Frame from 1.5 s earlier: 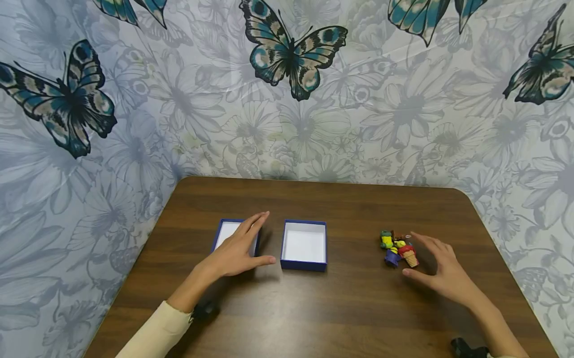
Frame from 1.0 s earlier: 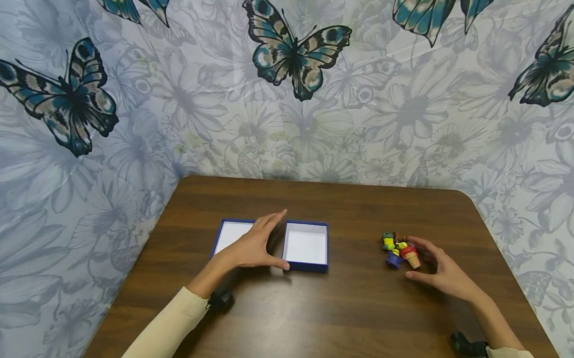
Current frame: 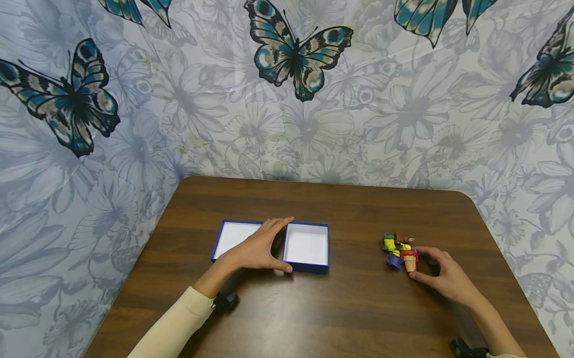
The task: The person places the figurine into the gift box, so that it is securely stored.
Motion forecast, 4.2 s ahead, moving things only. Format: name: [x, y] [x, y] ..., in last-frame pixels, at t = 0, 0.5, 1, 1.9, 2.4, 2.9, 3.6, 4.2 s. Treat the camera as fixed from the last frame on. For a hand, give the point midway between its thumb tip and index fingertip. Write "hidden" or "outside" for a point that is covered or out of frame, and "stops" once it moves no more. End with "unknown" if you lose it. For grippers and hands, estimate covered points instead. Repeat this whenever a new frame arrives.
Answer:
red and peach figurine: [410, 260] [410, 257] [413, 255] [415, 253] [413, 254] [414, 250] [411, 250] [400, 247]
right hand: [403, 261] [404, 260] [406, 258] [406, 258] [405, 261] [404, 251] [401, 251] [390, 248]

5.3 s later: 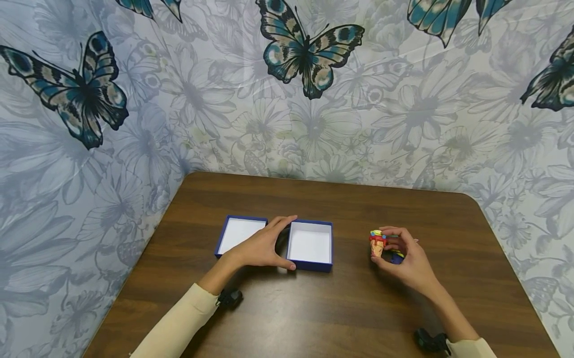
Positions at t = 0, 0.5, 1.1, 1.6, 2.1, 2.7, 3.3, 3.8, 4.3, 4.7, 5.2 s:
red and peach figurine: [378, 243] [362, 240] [338, 237] [321, 235] [306, 234] [300, 239] [297, 246] [296, 248] stops
right hand: [371, 247] [356, 242] [331, 237] [313, 237] [300, 238] [292, 240] [290, 246] [289, 248] [289, 251] [288, 251] [292, 242]

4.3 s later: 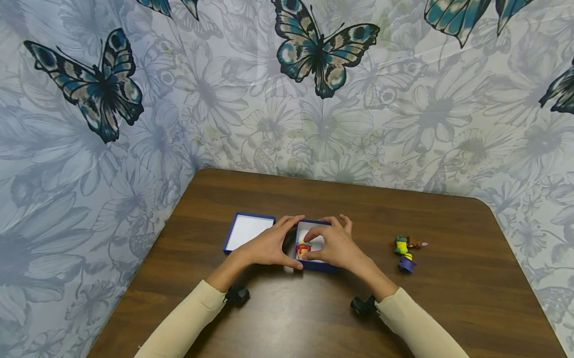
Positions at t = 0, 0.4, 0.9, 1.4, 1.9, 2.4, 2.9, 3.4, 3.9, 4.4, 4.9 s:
right hand: [297, 250] [296, 249] [301, 241] [319, 233] [345, 233] [370, 238] [390, 247] [399, 257] [398, 259] [398, 259] [403, 258]

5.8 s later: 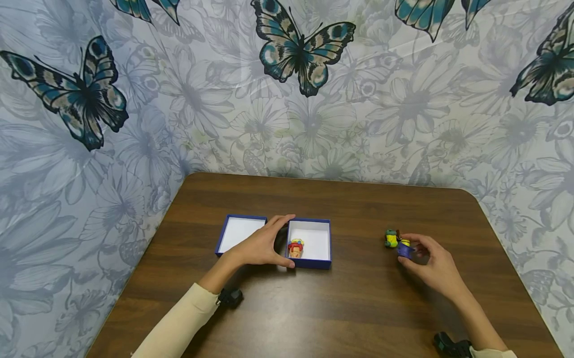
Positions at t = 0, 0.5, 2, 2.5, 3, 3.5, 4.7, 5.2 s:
purple and yellow figurine: [405, 249] [405, 248] [397, 245] [386, 242] [377, 239] [366, 237] [327, 234] [318, 235]
right hand: [393, 248] [392, 247] [389, 247] [378, 243] [370, 241] [359, 238] [321, 234] [311, 235]

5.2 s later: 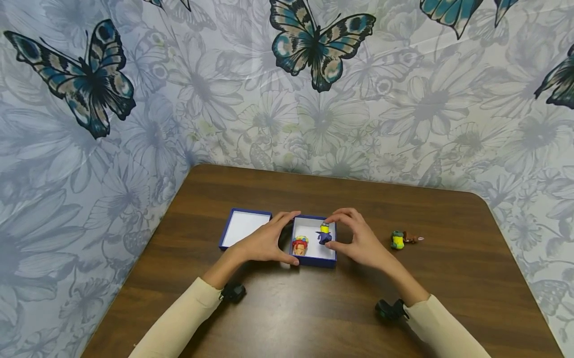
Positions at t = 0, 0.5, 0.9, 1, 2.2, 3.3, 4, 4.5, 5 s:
purple and yellow figurine: [325, 234] [318, 236] [316, 244] [315, 246] [312, 250] stops
right hand: [318, 233] [312, 236] [310, 242] [310, 244] [308, 249] [314, 239] [356, 232] [378, 236] [389, 239]

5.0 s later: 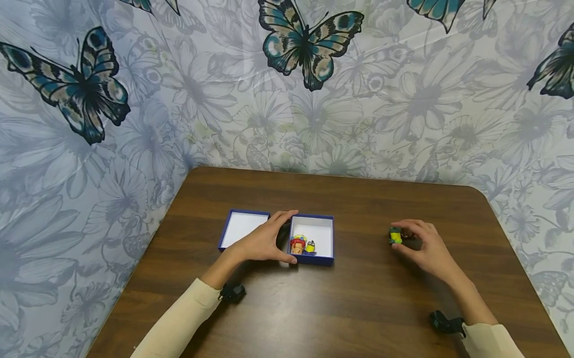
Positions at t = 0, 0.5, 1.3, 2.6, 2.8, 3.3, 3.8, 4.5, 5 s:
green and yellow figurine: [396, 237] [395, 237] [395, 235] [396, 229] [395, 229] [397, 231] [400, 231] [395, 226] [398, 223]

